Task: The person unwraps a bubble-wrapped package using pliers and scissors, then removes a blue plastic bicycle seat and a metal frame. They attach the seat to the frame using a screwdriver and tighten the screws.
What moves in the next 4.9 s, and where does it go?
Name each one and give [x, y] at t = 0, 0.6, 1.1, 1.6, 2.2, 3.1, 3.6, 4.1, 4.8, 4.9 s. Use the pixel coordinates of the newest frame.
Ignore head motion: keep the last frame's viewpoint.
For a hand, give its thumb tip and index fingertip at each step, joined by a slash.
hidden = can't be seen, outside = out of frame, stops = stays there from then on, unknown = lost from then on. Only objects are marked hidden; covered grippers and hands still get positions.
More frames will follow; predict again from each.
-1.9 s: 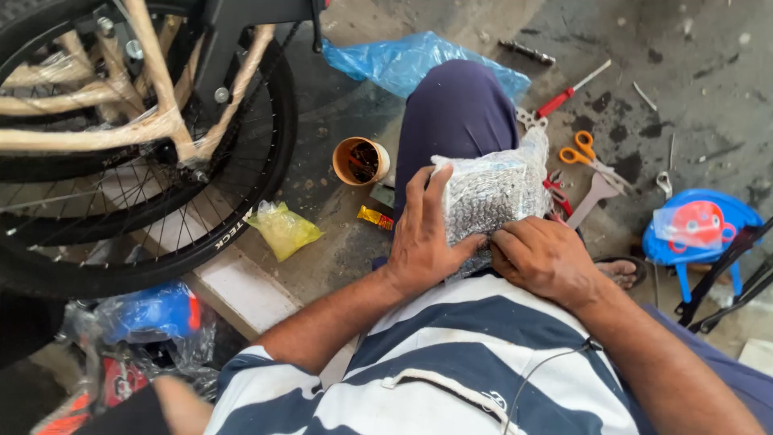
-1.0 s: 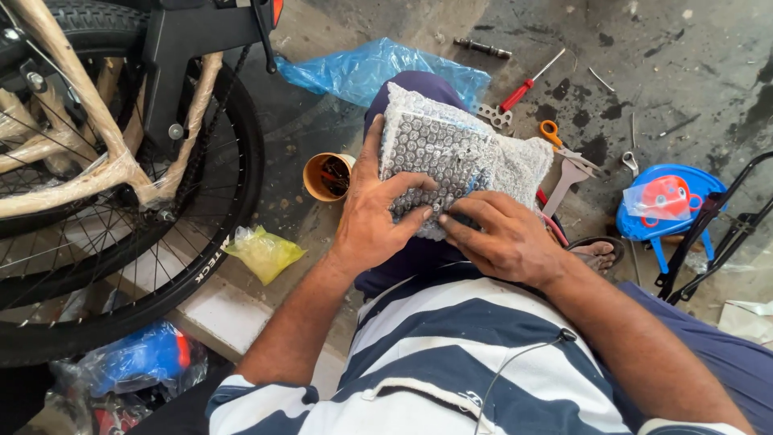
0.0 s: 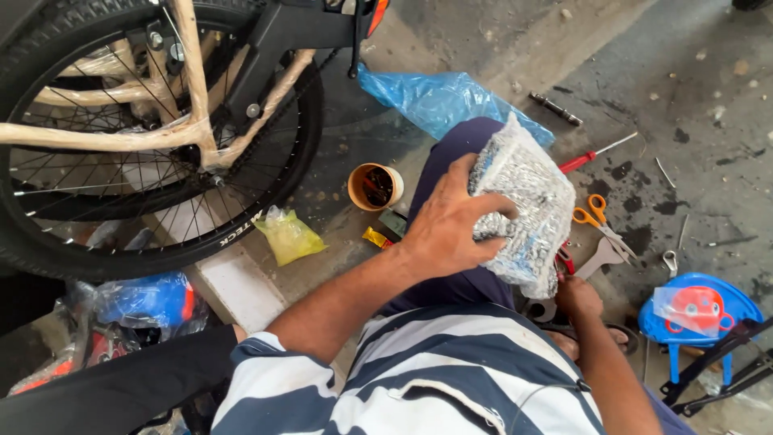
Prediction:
bubble-wrapped package: [522, 203] [535, 200] [535, 202] [540, 201] [532, 204] [543, 202] [545, 214] [532, 206] [517, 192] [517, 192]
red-handled pliers: hidden [627, 274] [593, 261] [585, 270] outside [585, 294] [587, 309] [716, 352] [571, 205] [568, 209]
left hand: [500, 243]/[511, 211] [513, 251]/[532, 209] [514, 254]/[534, 212] [515, 256]/[534, 214] [505, 248]/[523, 209] [518, 263]/[541, 220] [513, 269]/[532, 230] [502, 257]/[519, 216] [508, 256]/[519, 211] [508, 254]/[517, 213]
right hand: [553, 274]/[562, 280] [628, 340]/[632, 295] [577, 328]/[649, 258] [623, 295]/[686, 277] [653, 360]/[673, 350] [570, 338]/[621, 333] [594, 356]/[631, 357] [664, 400]/[686, 362] [517, 243]/[534, 238] [513, 246]/[533, 241]

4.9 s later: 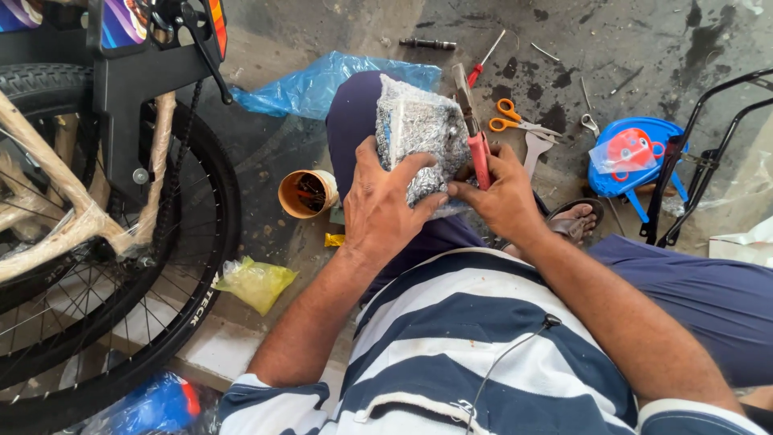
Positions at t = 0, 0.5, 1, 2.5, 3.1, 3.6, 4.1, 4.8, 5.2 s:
bubble-wrapped package: [423, 140] [419, 144] [437, 129] [433, 135] [430, 141] [429, 141] [427, 128] [504, 79] [547, 88]
red-handled pliers: [475, 133] [471, 141] [482, 131] [482, 130] [477, 140] [480, 142] [484, 117] [560, 163] [605, 185]
left hand: [441, 201]/[428, 160] [443, 199]/[431, 161] [456, 196]/[463, 176] [438, 201]/[448, 182] [459, 203]/[454, 196] [463, 202]/[463, 189] [433, 188]/[372, 142] [484, 104]/[438, 57] [526, 101]/[494, 59]
right hand: [447, 191]/[462, 176] [445, 187]/[457, 165] [453, 192]/[472, 150] [457, 189]/[467, 165] [454, 199]/[464, 166] [456, 196]/[467, 167] [451, 185]/[468, 162] [534, 201]/[536, 179] [627, 192]/[586, 174]

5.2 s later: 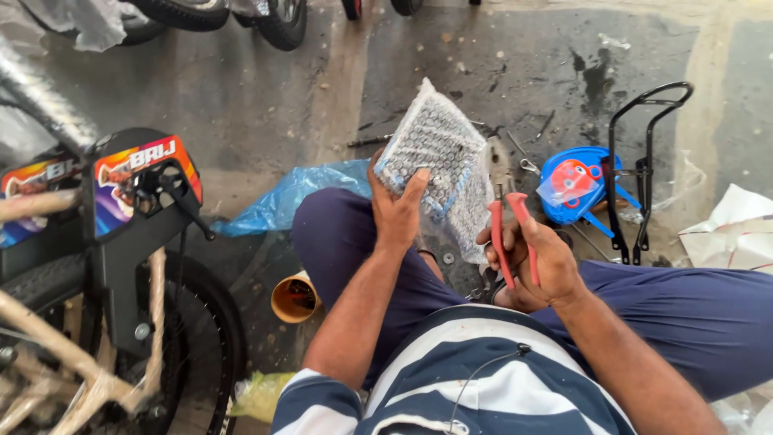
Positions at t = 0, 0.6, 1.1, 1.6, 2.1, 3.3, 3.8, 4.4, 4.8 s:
bubble-wrapped package: [437, 160] [418, 162] [413, 156] [418, 159] [425, 155] [427, 149] [426, 142] [404, 147] [415, 152]
red-handled pliers: [507, 224] [511, 207] [466, 223] [458, 190] [460, 194] [452, 198] [448, 199] [480, 213] [471, 266]
left hand: [423, 175]/[390, 149] [413, 177]/[379, 155] [407, 173]/[378, 154] [400, 172]/[385, 158] [406, 177]/[393, 164] [388, 173]/[386, 159] [389, 169]/[385, 154] [399, 170]/[376, 168] [415, 172]/[379, 158]
right hand: [523, 226]/[492, 217] [515, 258]/[500, 201] [463, 252]/[474, 224] [483, 221]/[465, 187] [489, 228]/[467, 193] [462, 219]/[481, 174] [454, 209]/[482, 177] [464, 241]/[472, 232] [486, 205]/[489, 198]

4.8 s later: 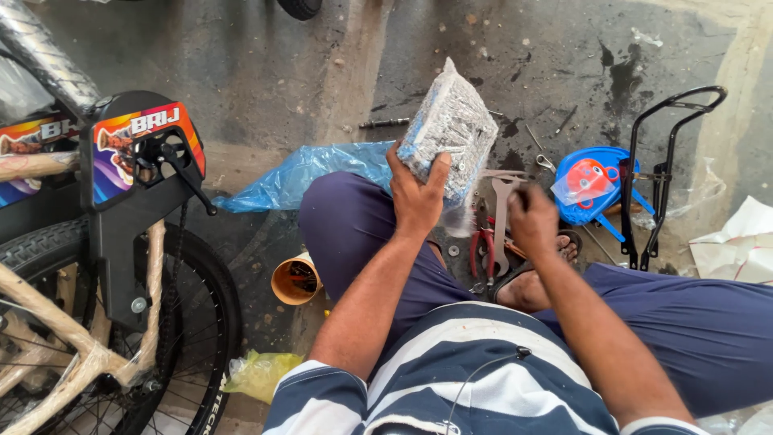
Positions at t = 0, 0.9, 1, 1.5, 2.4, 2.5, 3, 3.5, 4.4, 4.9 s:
bubble-wrapped package: [449, 135] [472, 136] [474, 138] [459, 137] [418, 137] [411, 143] stops
black metal carrier frame: [657, 172] [657, 172] [657, 172] [657, 172] [657, 172] [657, 172] [648, 171] [662, 142] [471, 184] [469, 204]
small clear plastic pouch: [581, 184] [581, 184] [581, 184] [581, 184] [581, 184] [581, 184] [581, 184] [581, 184] [581, 184] [509, 139]
left hand: [445, 157]/[407, 138] [478, 166]/[439, 140] [478, 166]/[440, 139] [457, 154]/[417, 137] [350, 146]/[362, 149] [345, 163]/[358, 162] [368, 127]/[333, 135] [476, 117]/[468, 100] [483, 143]/[477, 132] [503, 162]/[489, 123]
right hand: [513, 196]/[516, 188] [486, 184]/[490, 174] [490, 185]/[486, 174] [516, 175]/[518, 163] [562, 194]/[564, 197] [605, 190]/[609, 190] [607, 205]/[620, 205] [640, 153]/[661, 162] [487, 171]/[504, 164] [525, 138]/[520, 137]

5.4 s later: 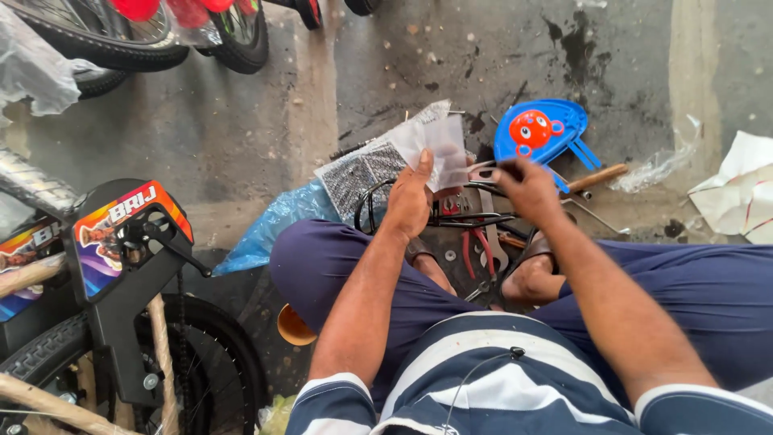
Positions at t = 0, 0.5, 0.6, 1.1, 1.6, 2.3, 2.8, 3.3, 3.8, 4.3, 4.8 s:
small clear plastic pouch: [441, 152] [428, 147] [432, 157] [459, 152] [460, 143] [431, 137] [455, 129] [453, 127] [429, 128] [449, 133] [441, 128]
orange-handled scissors: hidden hidden hidden hidden [498, 176] [430, 224] [443, 214] [427, 220] [474, 240] [455, 199] [456, 201]
left hand: [425, 153]/[452, 150] [425, 149]/[436, 141] [423, 150]/[439, 150] [450, 155]/[440, 144] [447, 152]/[452, 139] [382, 135]/[409, 126] [401, 140]/[435, 125] [401, 144]/[430, 125] [429, 154]/[418, 122] [451, 163]/[440, 131] [448, 164]/[436, 130]
right hand: [495, 176]/[502, 163] [471, 220]/[484, 208] [473, 202]/[482, 191] [476, 182]/[471, 171] [505, 183]/[511, 173] [438, 239]/[432, 195] [470, 223]/[449, 191] [456, 225]/[435, 211] [479, 256]/[457, 243] [450, 218]/[444, 206] [449, 223]/[443, 207]

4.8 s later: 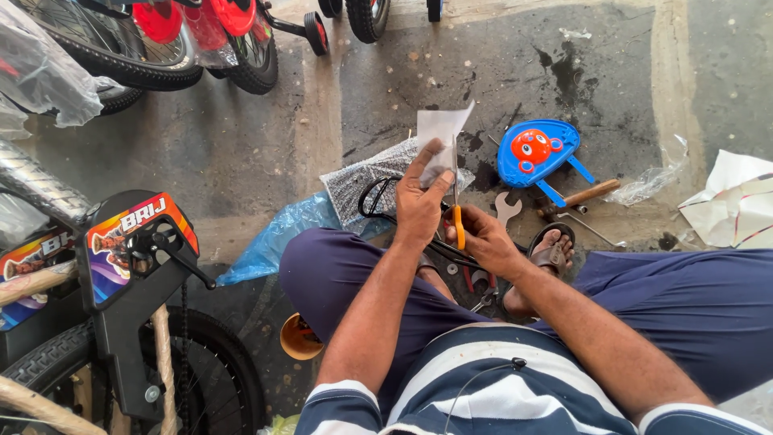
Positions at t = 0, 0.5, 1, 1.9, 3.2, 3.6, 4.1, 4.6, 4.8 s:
small clear plastic pouch: [442, 140] [430, 140] [475, 164] [474, 203] [481, 178] [474, 182] [478, 179] [480, 197] [689, 160]
orange-handled scissors: [457, 208] [463, 256] [454, 260] stops
left hand: [449, 174]/[437, 142] [436, 167]/[424, 138] [459, 188]/[460, 165] [462, 190]/[470, 164] [474, 206]/[464, 185] [469, 203]/[466, 192] [459, 196]/[461, 185] [462, 207]/[454, 194] [457, 206]/[448, 193]
right hand: [449, 231]/[443, 218] [475, 270]/[476, 264] [486, 173]/[486, 150] [488, 181]/[470, 181] [499, 185]/[481, 178] [491, 185]/[476, 185] [487, 186]/[479, 184] [486, 197]/[483, 199] [676, 177]/[676, 183]

